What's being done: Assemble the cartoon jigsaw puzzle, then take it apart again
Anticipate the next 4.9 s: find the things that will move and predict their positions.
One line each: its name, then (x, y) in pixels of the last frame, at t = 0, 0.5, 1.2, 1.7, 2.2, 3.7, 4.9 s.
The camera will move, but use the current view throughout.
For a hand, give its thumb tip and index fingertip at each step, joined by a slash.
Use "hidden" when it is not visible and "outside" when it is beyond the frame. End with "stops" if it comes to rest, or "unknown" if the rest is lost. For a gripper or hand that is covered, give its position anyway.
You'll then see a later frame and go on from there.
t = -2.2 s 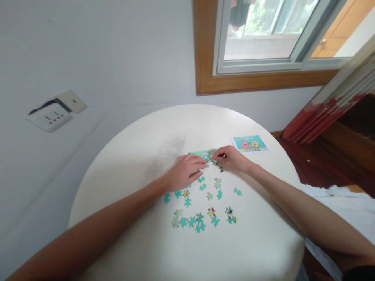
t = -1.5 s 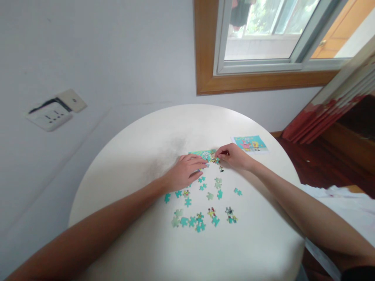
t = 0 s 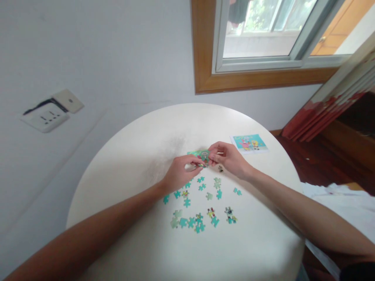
yellow and red puzzle piece: (211, 212) (211, 212) (211, 212) (211, 212) (211, 212) (204, 168) (214, 163)
teal puzzle piece: hidden hidden hidden (220, 174) (230, 179) hidden (230, 178)
left hand: (203, 168)/(205, 165) (201, 163)/(204, 165) (201, 162)/(199, 169) (210, 197)/(210, 194) (212, 215)/(213, 213) (205, 172)/(202, 168) (199, 163)/(203, 164)
right hand: (209, 155)/(211, 151) (212, 158)/(211, 159) (203, 171)/(201, 167) (223, 174)/(221, 175) (232, 177)/(232, 177) (208, 169)/(207, 170) (215, 167)/(215, 164)

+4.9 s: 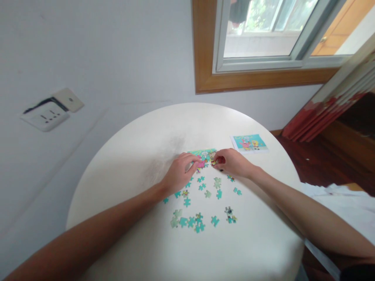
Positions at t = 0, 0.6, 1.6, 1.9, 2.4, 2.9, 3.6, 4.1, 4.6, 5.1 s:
left hand: (200, 162)/(203, 164) (199, 162)/(202, 165) (198, 162)/(202, 164) (199, 163)/(202, 165) (200, 163)/(204, 165) (202, 163)/(206, 166) (202, 169)/(208, 168) stops
right hand: (215, 166)/(215, 164) (218, 163)/(214, 165) (224, 160)/(214, 165) (226, 158)/(217, 162) (236, 175)/(230, 175) (236, 182)/(232, 178) (216, 161)/(215, 163) (212, 161)/(211, 165) (212, 162)/(211, 164) (220, 149)/(216, 149)

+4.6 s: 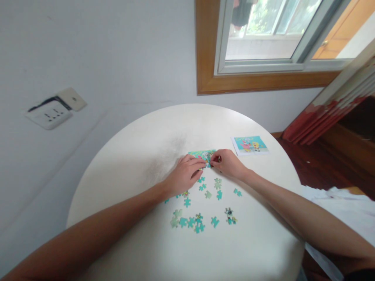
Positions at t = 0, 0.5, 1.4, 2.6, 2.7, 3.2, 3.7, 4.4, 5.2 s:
left hand: (203, 171)/(209, 168) (203, 171)/(209, 167) (207, 174)/(212, 164) (205, 172)/(213, 162) (204, 168)/(210, 158) (195, 166)/(192, 146) (201, 172)/(199, 152) (196, 159)/(196, 149) (217, 220)/(230, 213)
right hand: (212, 163)/(211, 165) (221, 150)/(217, 150) (222, 149)/(217, 149) (222, 152)/(218, 153) (222, 154)/(219, 156) (217, 163)/(216, 154) (215, 166)/(214, 151) (220, 165)/(218, 153) (219, 157)/(219, 160)

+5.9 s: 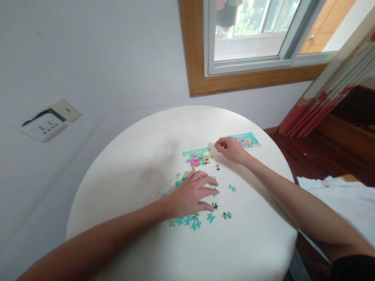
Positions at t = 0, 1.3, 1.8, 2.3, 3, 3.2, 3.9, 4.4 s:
black-tipped pale puzzle piece: (217, 167) (211, 165) stops
teal and black puzzle piece: (214, 205) (214, 206) (214, 206) (214, 206) (214, 206) (214, 206) (214, 203) (205, 180)
left hand: (215, 214)/(219, 196) (201, 174)/(206, 164) (202, 174)/(206, 164) (201, 174)/(206, 164) (202, 173)/(206, 163) (210, 199)/(212, 190) (214, 207)/(215, 204) (208, 183)/(208, 185)
right hand: (217, 146)/(216, 150) (214, 168)/(212, 166) (212, 167)/(210, 165) (211, 164)/(208, 164) (217, 161)/(207, 165) (217, 159)/(207, 164) (216, 154)/(208, 157) (215, 154)/(208, 156)

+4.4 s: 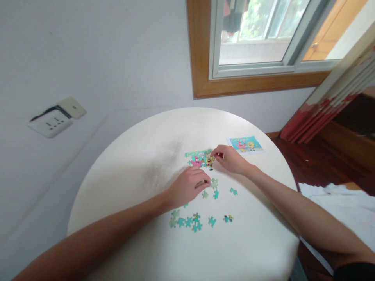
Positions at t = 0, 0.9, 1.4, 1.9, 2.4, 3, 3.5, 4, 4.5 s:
teal and black puzzle piece: (207, 182) (205, 166) stops
left hand: (210, 185)/(210, 187) (199, 165)/(204, 166) (197, 168)/(206, 166) (200, 173)/(208, 165) (201, 172)/(209, 166) (202, 173)/(209, 168) (204, 175)/(211, 169) (201, 169)/(209, 165) (201, 171)/(209, 168)
right hand: (217, 156)/(210, 158) (210, 164)/(207, 166) (210, 165)/(207, 168) (213, 161)/(209, 164) (210, 168)/(207, 170) (220, 158)/(209, 162) stops

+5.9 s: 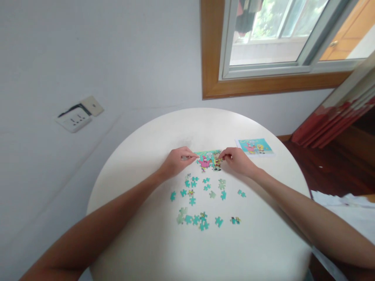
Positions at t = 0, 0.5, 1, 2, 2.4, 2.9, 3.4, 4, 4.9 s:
left hand: (196, 157)/(199, 158) (192, 170)/(191, 170) (186, 179)/(190, 175) (209, 169)/(209, 166) (210, 170)/(211, 169) (211, 174)/(213, 174) (211, 175)/(213, 175) (210, 172)/(214, 169) (203, 164)/(212, 162)
right hand: (228, 158)/(219, 160) (228, 157)/(219, 159) (228, 158)/(219, 159) (225, 159)/(216, 162) (225, 160)/(216, 162) (224, 162)/(215, 164) (224, 165)/(215, 171) (225, 163)/(215, 168) (226, 158)/(216, 161)

